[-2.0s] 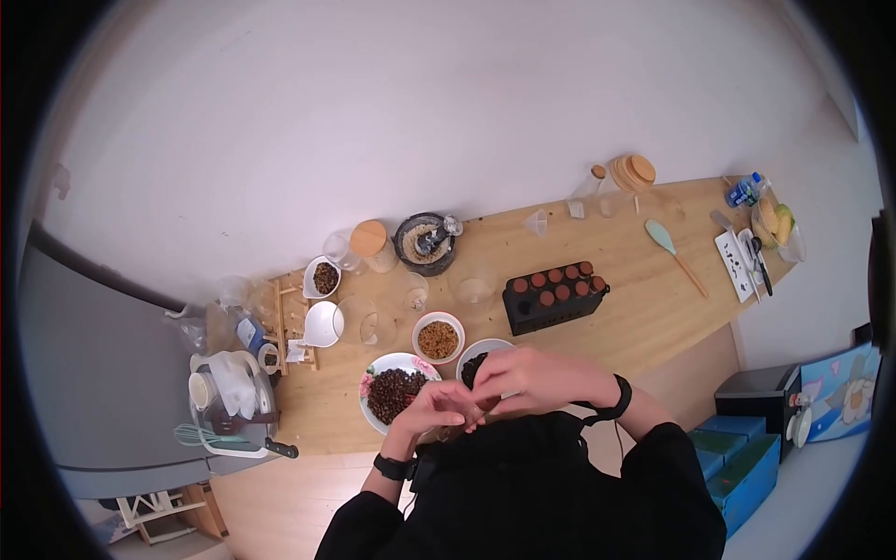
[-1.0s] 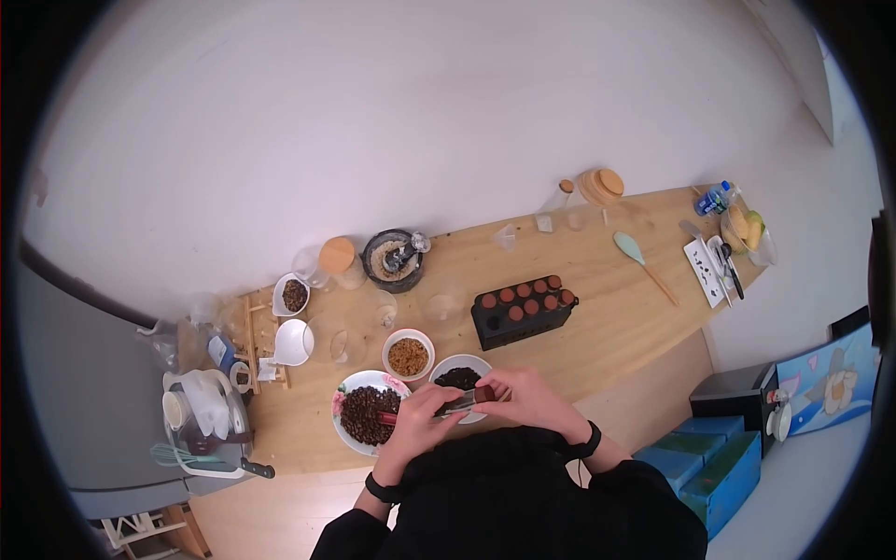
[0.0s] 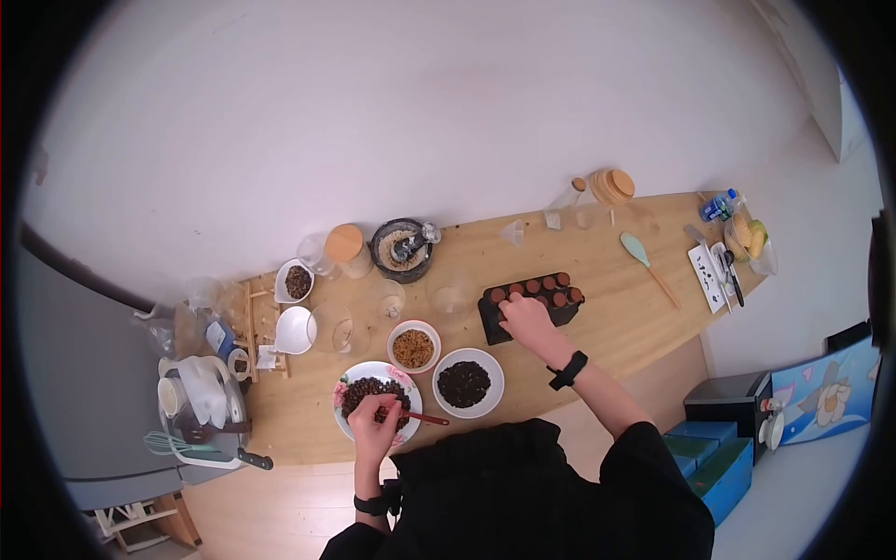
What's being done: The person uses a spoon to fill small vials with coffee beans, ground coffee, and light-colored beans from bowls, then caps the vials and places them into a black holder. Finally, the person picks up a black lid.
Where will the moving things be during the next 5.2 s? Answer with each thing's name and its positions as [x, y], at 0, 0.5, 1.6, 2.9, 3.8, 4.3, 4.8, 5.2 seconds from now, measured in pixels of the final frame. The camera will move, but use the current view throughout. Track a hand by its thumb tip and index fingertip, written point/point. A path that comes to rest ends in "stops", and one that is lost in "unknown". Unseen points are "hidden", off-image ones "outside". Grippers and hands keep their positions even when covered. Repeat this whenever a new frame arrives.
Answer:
reddish wooden spoon: [417, 416] [418, 416] [425, 417] [414, 415] [422, 400] [427, 381] [457, 353] [469, 344]
white bowl of dark grounds: [468, 384] [468, 384] [472, 384] [319, 417] [334, 402] [395, 367] [404, 354] [422, 357]
left hand: [397, 403]/[393, 397] [397, 406]/[394, 400] [405, 407]/[403, 402] [289, 441]/[301, 419] [307, 419]/[320, 400] [365, 392]/[368, 365] [375, 377]/[378, 359] [387, 378]/[389, 357]
right hand: [504, 324]/[506, 311] [503, 325]/[503, 311] [496, 378]/[489, 373] [430, 428]/[431, 409] [456, 421]/[454, 405] [460, 409]/[454, 395] [483, 383]/[480, 370] [491, 370]/[489, 351]

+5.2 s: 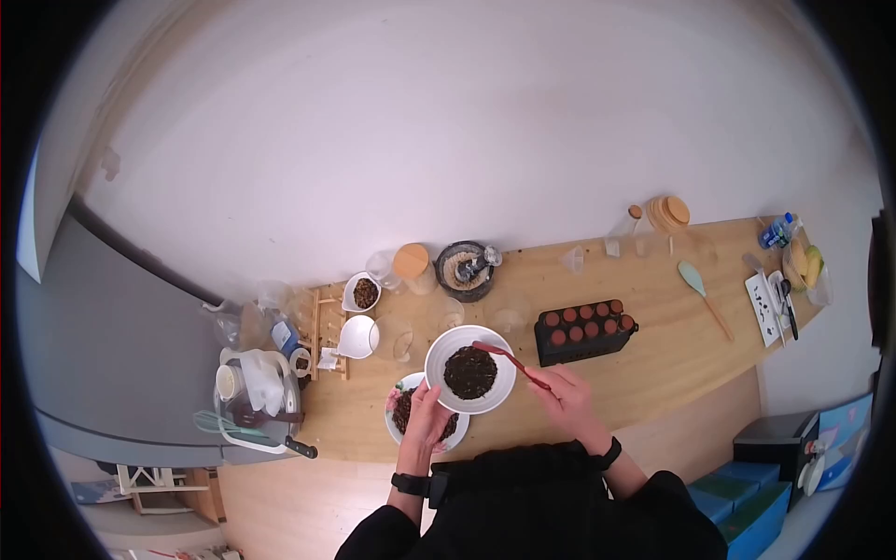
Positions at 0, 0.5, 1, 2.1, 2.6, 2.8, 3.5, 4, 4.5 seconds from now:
reddish wooden spoon: [512, 361] [511, 366] [517, 358] [513, 338] [510, 346] [511, 346] [539, 306] [507, 331] [506, 331]
white bowl of dark grounds: [470, 370] [478, 362] [476, 356] [457, 353] [472, 346] [475, 345] [454, 344] [467, 348] [472, 353]
left hand: [437, 386]/[441, 368] [448, 379]/[450, 362] [447, 375]/[448, 357] [427, 371]/[430, 355] [445, 364]/[443, 345] [449, 364]/[446, 344] [430, 365]/[429, 348] [432, 364]/[439, 350] [433, 363]/[444, 353]
right hand: [531, 387]/[530, 369] [543, 365]/[535, 360] [558, 353]/[547, 351] [538, 351]/[537, 337] [544, 342]/[537, 341] [547, 339]/[538, 339] [562, 313]/[558, 306] [531, 347]/[527, 333] [534, 348]/[530, 335]

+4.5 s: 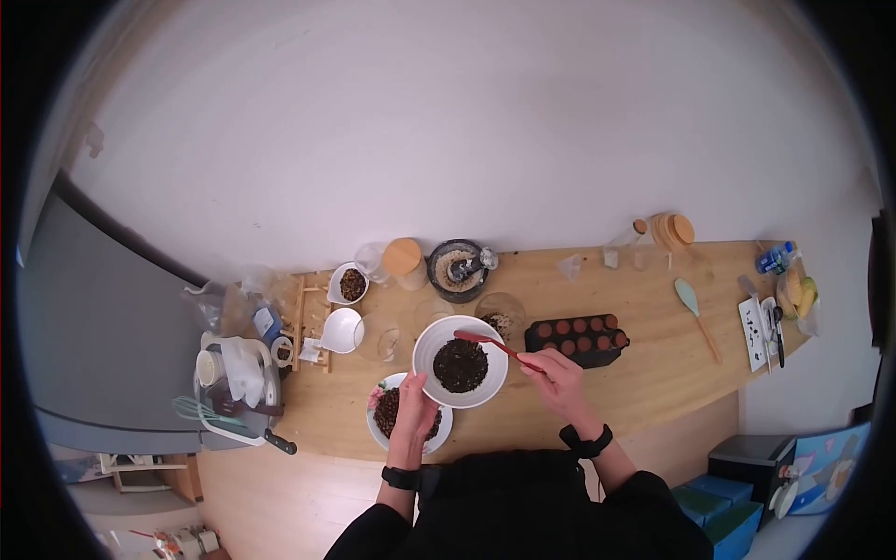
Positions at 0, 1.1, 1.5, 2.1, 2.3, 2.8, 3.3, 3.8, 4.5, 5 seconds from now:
reddish wooden spoon: [500, 347] [522, 330] [521, 331] [496, 371] [495, 366] [503, 354] [525, 324] [499, 368] [505, 358] [530, 324]
white bowl of dark grounds: [461, 361] [456, 353] [442, 359] [454, 360] [453, 361] [457, 360] [443, 361] [454, 363] [461, 361] [448, 360]
right hand: [527, 367]/[524, 353] [564, 330]/[553, 327] [539, 351]/[539, 337] [523, 372]/[517, 367] [530, 362]/[521, 360] [543, 350]/[533, 348] [543, 344]/[543, 332] [525, 379]/[521, 367] [543, 356]/[534, 353] [551, 337]/[551, 327]

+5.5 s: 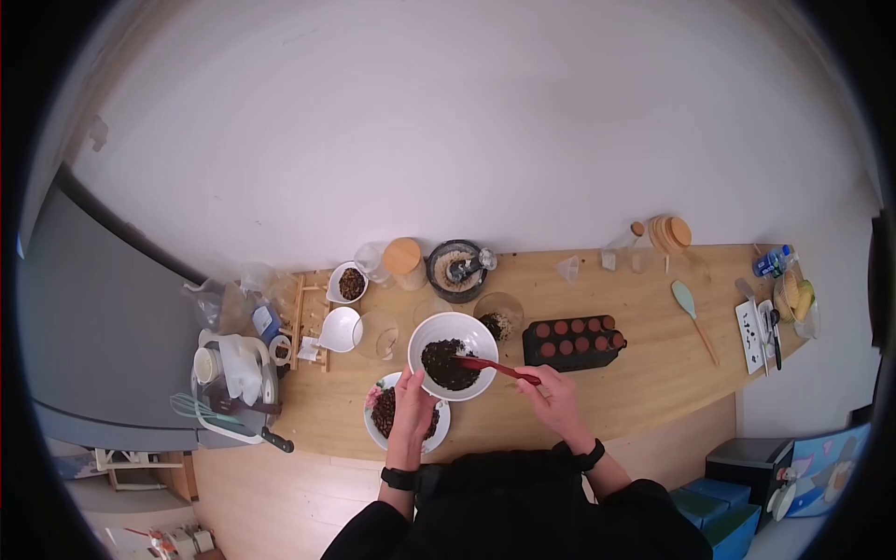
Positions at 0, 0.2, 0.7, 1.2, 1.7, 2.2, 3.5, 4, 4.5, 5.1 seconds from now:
reddish wooden spoon: [498, 368] [494, 372] [502, 357] [530, 324] [516, 341] [497, 368] [508, 347] [491, 375] [499, 364] [524, 327]
right hand: [520, 383]/[520, 370] [521, 373]/[514, 369] [539, 355]/[529, 353] [547, 340]/[548, 328] [542, 361]/[542, 347] [528, 369]/[520, 364] [537, 368]/[538, 352] [522, 376]/[515, 370] [535, 361]/[524, 359] [539, 348]/[538, 335]

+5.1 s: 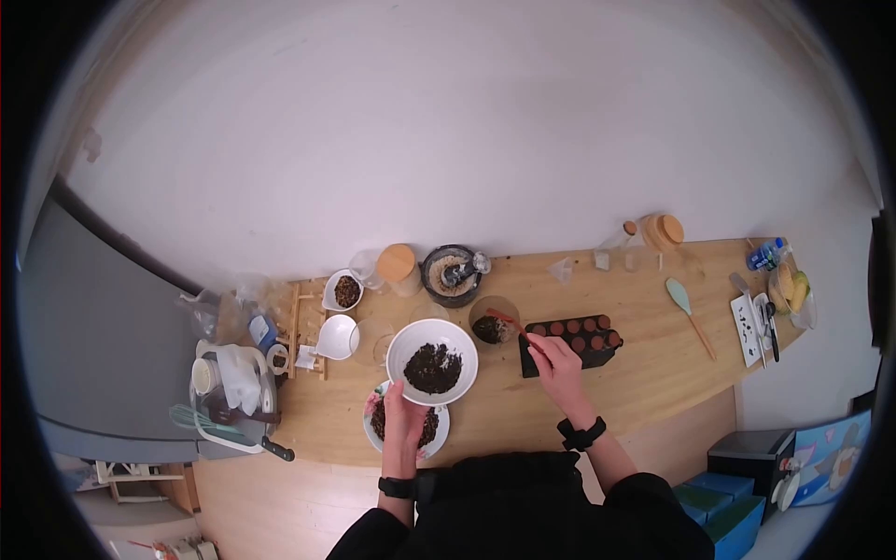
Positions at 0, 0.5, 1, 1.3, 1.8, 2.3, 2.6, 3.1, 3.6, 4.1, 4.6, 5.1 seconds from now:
reddish wooden spoon: [518, 329] [497, 358] [489, 377] [493, 370] [528, 326] [482, 372] [475, 384] [483, 387] [490, 373] [521, 339] [520, 342] [471, 383]
white bowl of dark grounds: [431, 363] [449, 370] [451, 370] [451, 369] [441, 369] [448, 373] [443, 370] [450, 372] [447, 371] [440, 368] [424, 370] [428, 377]
left hand: [400, 379]/[410, 364] [413, 381]/[423, 367] [417, 383]/[423, 367] [416, 382]/[424, 366] [410, 386]/[416, 367] [410, 386]/[419, 369] [406, 385]/[417, 370] [416, 388]/[419, 369] [413, 387]/[417, 368] [408, 386]/[414, 368] [389, 387]/[400, 370] [392, 386]/[403, 371]
right hand: [534, 349]/[532, 336] [521, 381]/[521, 366] [523, 372]/[514, 370] [532, 364]/[521, 363] [553, 333]/[549, 327] [504, 397]/[499, 382] [504, 410]/[499, 395] [507, 403]/[504, 390] [529, 375]/[518, 370] [564, 346]/[555, 340] [538, 368]/[540, 353] [491, 413]/[491, 399]

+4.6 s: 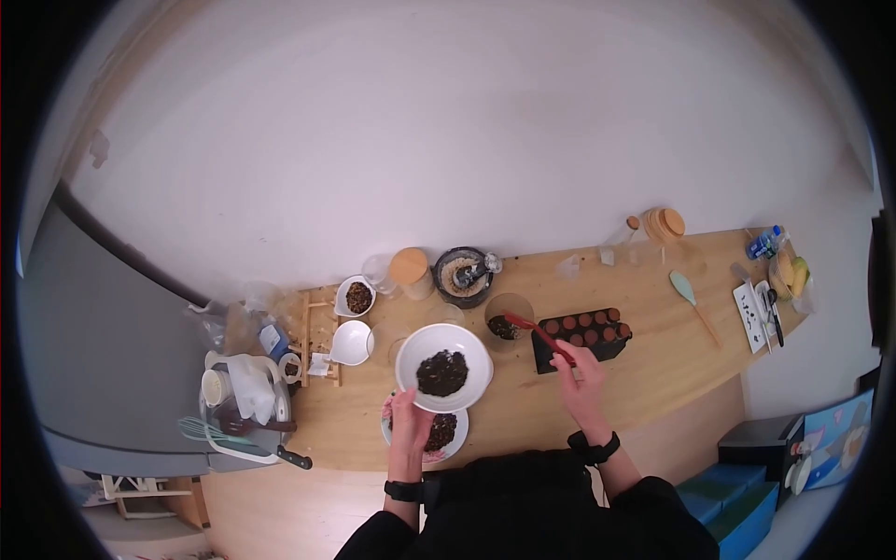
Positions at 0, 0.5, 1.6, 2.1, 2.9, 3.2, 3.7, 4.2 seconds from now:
reddish wooden spoon: [539, 333] [495, 375] [509, 360] [533, 330] [484, 393] [482, 391] [496, 378] [536, 330]
right hand: [558, 357]/[559, 342] [515, 404]/[515, 390] [558, 365]/[547, 361] [547, 354]/[551, 340] [508, 405]/[506, 396] [517, 391]/[507, 389] [539, 380]/[528, 376] [549, 353]/[553, 340]

